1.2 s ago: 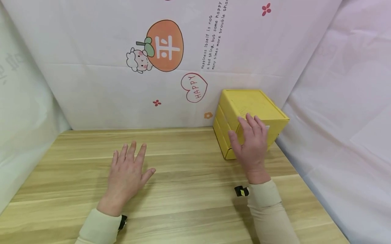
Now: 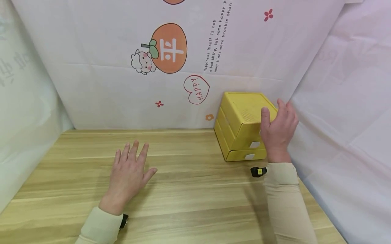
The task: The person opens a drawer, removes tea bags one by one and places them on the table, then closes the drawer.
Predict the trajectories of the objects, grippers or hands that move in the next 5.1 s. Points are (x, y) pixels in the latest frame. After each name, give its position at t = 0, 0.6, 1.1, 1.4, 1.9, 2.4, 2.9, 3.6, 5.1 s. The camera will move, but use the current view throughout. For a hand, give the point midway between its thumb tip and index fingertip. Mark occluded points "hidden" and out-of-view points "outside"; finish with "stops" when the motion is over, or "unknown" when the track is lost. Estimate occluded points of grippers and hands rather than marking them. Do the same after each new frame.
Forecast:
yellow three-drawer cabinet: (249, 125) (249, 125) (249, 125) (251, 127) (251, 126) (250, 127) (246, 127) (239, 127) (226, 128)
yellow drawer with white handle: (254, 131) (254, 131) (254, 131) (269, 132) (269, 132) (267, 133) (262, 134) (254, 134) (239, 135)
right hand: (276, 104) (286, 106) (289, 110) (291, 111) (290, 115) (288, 117) (284, 116) (274, 117) (260, 116)

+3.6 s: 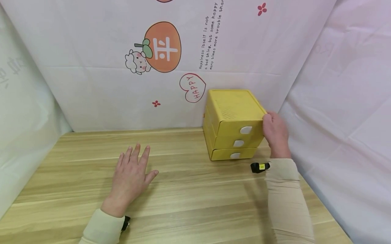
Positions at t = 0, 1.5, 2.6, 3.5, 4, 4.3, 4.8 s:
yellow three-drawer cabinet: (235, 124) (221, 125) (215, 126) (212, 126) (212, 126) (211, 126) (209, 127)
yellow drawer with white handle: (243, 129) (227, 131) (219, 131) (217, 132) (216, 132) (214, 132) (212, 133)
left hand: (157, 159) (157, 159) (156, 156) (168, 130) (180, 116) (184, 113) (190, 110)
right hand: (271, 113) (257, 112) (250, 113) (247, 113) (246, 113) (244, 114) (242, 114)

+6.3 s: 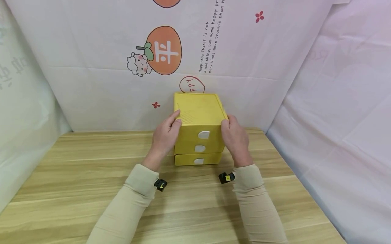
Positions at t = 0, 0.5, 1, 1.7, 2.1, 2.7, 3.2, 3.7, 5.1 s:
yellow three-drawer cabinet: (199, 129) (194, 128) (189, 129) stops
yellow drawer with white handle: (201, 134) (196, 134) (191, 135) stops
left hand: (183, 114) (178, 114) (173, 114) stops
right hand: (230, 117) (226, 117) (220, 117) (218, 117) (218, 117) (219, 117) (219, 116) (213, 114) (188, 136)

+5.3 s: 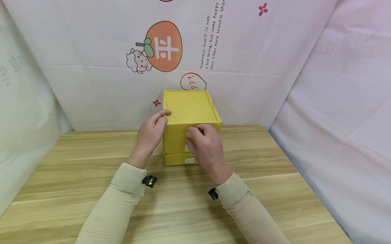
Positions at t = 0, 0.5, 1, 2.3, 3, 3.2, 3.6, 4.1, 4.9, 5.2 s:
right hand: (190, 134) (191, 133) (190, 133) (188, 134) (189, 139) (189, 140) (190, 142) (190, 144) (190, 148) (191, 149)

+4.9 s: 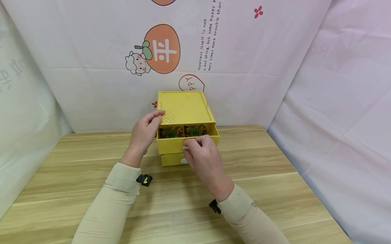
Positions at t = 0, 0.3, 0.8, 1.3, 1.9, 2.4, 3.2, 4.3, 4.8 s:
yellow drawer with white handle: (187, 139) (187, 140) (187, 141) (188, 142) (188, 144) (189, 145) (190, 148) (190, 152) (191, 151)
right hand: (188, 147) (189, 148) (189, 151) (189, 155) (190, 160) (191, 163) (192, 169) (193, 178) (193, 179)

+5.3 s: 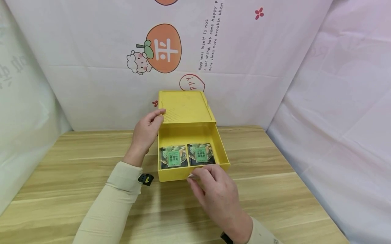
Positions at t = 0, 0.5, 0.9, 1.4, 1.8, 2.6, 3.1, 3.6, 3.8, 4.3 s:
right hand: (195, 177) (200, 173) (211, 160) (214, 139) (211, 137) (205, 149) (207, 154) stops

